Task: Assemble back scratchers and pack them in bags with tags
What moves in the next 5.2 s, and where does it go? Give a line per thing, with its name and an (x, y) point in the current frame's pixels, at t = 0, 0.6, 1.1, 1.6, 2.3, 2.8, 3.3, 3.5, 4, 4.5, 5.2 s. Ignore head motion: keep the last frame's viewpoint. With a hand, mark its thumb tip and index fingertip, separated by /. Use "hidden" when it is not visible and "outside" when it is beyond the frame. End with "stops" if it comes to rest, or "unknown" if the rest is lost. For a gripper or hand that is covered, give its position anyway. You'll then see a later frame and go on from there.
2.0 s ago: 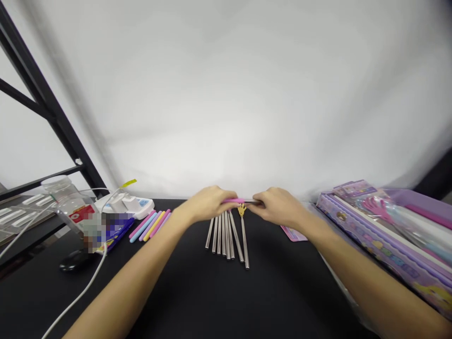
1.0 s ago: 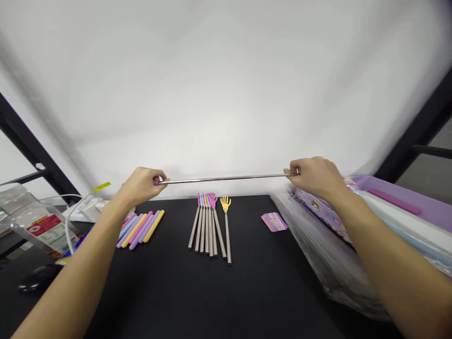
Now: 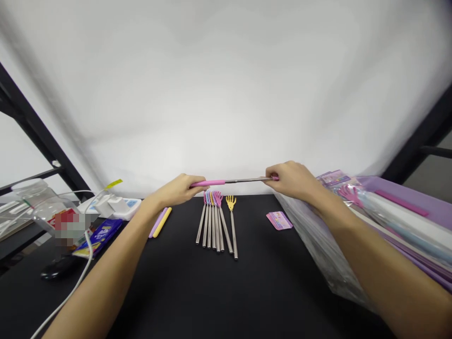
pink back scratcher: (235, 181) (231, 184) (234, 191) (241, 195) (231, 210) (242, 209) (242, 208) (242, 208) (258, 197) (248, 193) (277, 182)
clear plastic sleeve bag: hidden hidden hidden hidden hidden hidden hidden hidden (275, 236) (261, 210) (233, 201)
left hand: (204, 188)/(199, 196) (226, 181)/(221, 190) (233, 194)/(228, 200) (238, 200)/(236, 200) (234, 211)/(231, 212) (243, 211)/(239, 213) (243, 210)/(240, 212) (244, 210)/(240, 212) (260, 200)/(263, 206) (251, 192)/(249, 199) (238, 181)/(234, 178)
right hand: (267, 180)/(272, 184) (252, 189)/(272, 187) (254, 194)/(253, 193) (263, 182)/(263, 193) (298, 233)/(279, 213) (310, 214)/(308, 208) (308, 214)/(309, 212) (314, 213)/(309, 213) (259, 185)/(262, 181) (250, 187)/(243, 188) (251, 174)/(254, 168)

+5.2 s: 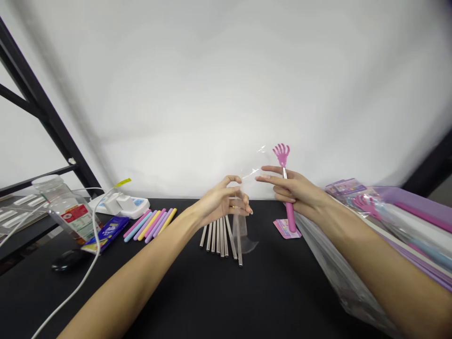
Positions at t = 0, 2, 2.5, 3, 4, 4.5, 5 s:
pink back scratcher: (287, 188) (286, 212) (288, 207) (287, 215) (251, 196) (262, 206) (255, 200)
clear plastic sleeve bag: (240, 205) hidden (230, 187) (230, 191) (218, 189) (222, 194) (209, 190)
right hand: (260, 178)/(262, 172) (285, 218)/(281, 217) (283, 215)/(288, 216) (273, 220)/(276, 219) (281, 217)/(282, 221) (300, 224)/(305, 231) (290, 219)/(287, 223)

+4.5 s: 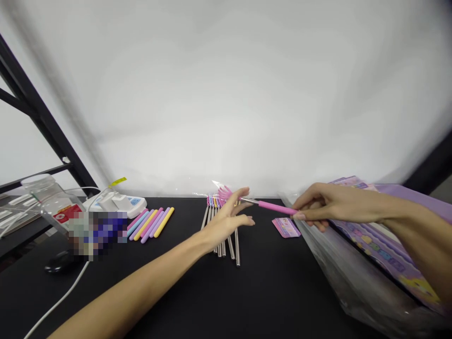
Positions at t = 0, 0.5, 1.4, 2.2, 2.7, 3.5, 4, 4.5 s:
pink back scratcher: (260, 203) (253, 198) (239, 196) (240, 200) (242, 192) (230, 190) (231, 194) (239, 204)
clear plastic sleeve bag: (219, 191) (205, 188) (198, 171) (219, 197) (226, 188) (230, 191) (230, 194) (237, 201)
left hand: (256, 218)/(254, 185) (251, 203)/(237, 171) (246, 193)/(258, 194) (255, 206)/(263, 195) (232, 185)/(224, 168) (241, 189)/(242, 186) (242, 192)/(238, 188) (227, 179)/(228, 172)
right hand: (300, 222)/(304, 229) (289, 217)/(286, 221) (263, 216)/(257, 203) (268, 216)/(253, 203) (276, 212)/(275, 208) (262, 218)/(268, 196) (265, 216)/(265, 216) (259, 226)/(257, 213)

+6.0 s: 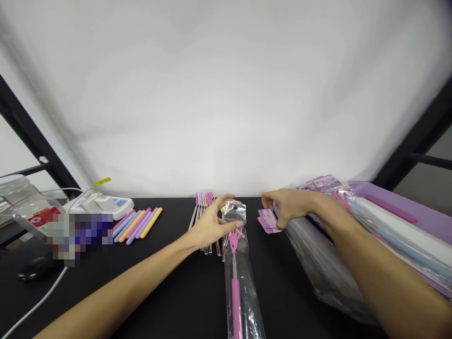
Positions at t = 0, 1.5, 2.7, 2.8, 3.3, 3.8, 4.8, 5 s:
pink back scratcher: (235, 284) (229, 282) (222, 278) (222, 279) (222, 278) (249, 243) (403, 247) (374, 231)
clear plastic sleeve bag: (241, 280) (233, 279) (225, 273) (225, 273) (226, 274) (249, 246) (409, 247) (394, 237)
pink and purple paper tag: (268, 218) (241, 198) (239, 203) (239, 202) (239, 203) (220, 188) (323, 182) (323, 182)
left hand: (243, 223)/(236, 196) (242, 223)/(231, 183) (241, 216)/(229, 186) (240, 216)/(229, 186) (241, 216)/(229, 186) (227, 194)/(221, 179) (349, 225)/(345, 210) (320, 218)/(320, 219)
right hand: (282, 229)/(267, 210) (237, 198)/(232, 192) (238, 187)/(241, 191) (238, 185)/(240, 191) (236, 198)/(240, 193) (235, 220)/(249, 214) (363, 220)/(380, 225) (327, 201)/(341, 205)

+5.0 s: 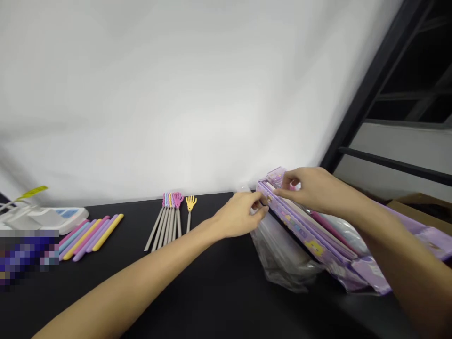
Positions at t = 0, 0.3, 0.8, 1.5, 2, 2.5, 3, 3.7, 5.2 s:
metal rod with yellow claw: (189, 218) (189, 218) (188, 230) (191, 230) (181, 191) (181, 181) (184, 184) (188, 199) (199, 178)
yellow handle grip: (108, 233) (108, 233) (110, 234) (113, 236) (145, 226) (138, 232) (140, 219) (141, 207) (183, 212)
left hand: (269, 208)/(270, 208) (198, 208)/(199, 208) (138, 223)/(146, 223) (115, 227)/(127, 219) (147, 226)/(162, 215) (153, 228)/(160, 223) (158, 217)/(161, 212) (156, 209)/(157, 216) (177, 192)/(184, 203)
right hand: (277, 192)/(287, 195) (208, 197)/(215, 196) (190, 220)/(192, 218) (191, 224)/(191, 216) (180, 190)/(182, 188) (180, 178)/(188, 178) (178, 185)/(192, 185) (191, 206)/(195, 206) (189, 141)/(216, 161)

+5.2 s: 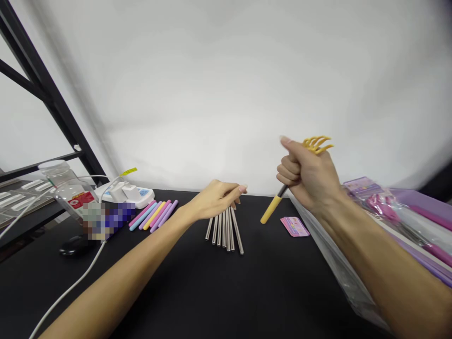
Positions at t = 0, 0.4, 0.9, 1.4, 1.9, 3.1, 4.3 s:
metal rod with yellow claw: (292, 177) (282, 186) (264, 189) (270, 187) (266, 190) (271, 189) (261, 201)
yellow handle grip: (270, 210) (265, 216) (259, 216) (260, 215) (258, 216) (262, 214) (230, 199)
left hand: (247, 188)/(247, 200) (239, 183)/(237, 199) (235, 183)/(234, 196) (234, 185)/(229, 202) (234, 184)/(230, 200) (234, 187)/(227, 203) (240, 201)/(236, 202)
right hand: (281, 136)/(307, 160) (269, 151)/(296, 171) (243, 162)/(267, 178) (259, 154)/(284, 174) (246, 168)/(272, 183) (252, 169)/(278, 183) (270, 207)/(277, 217)

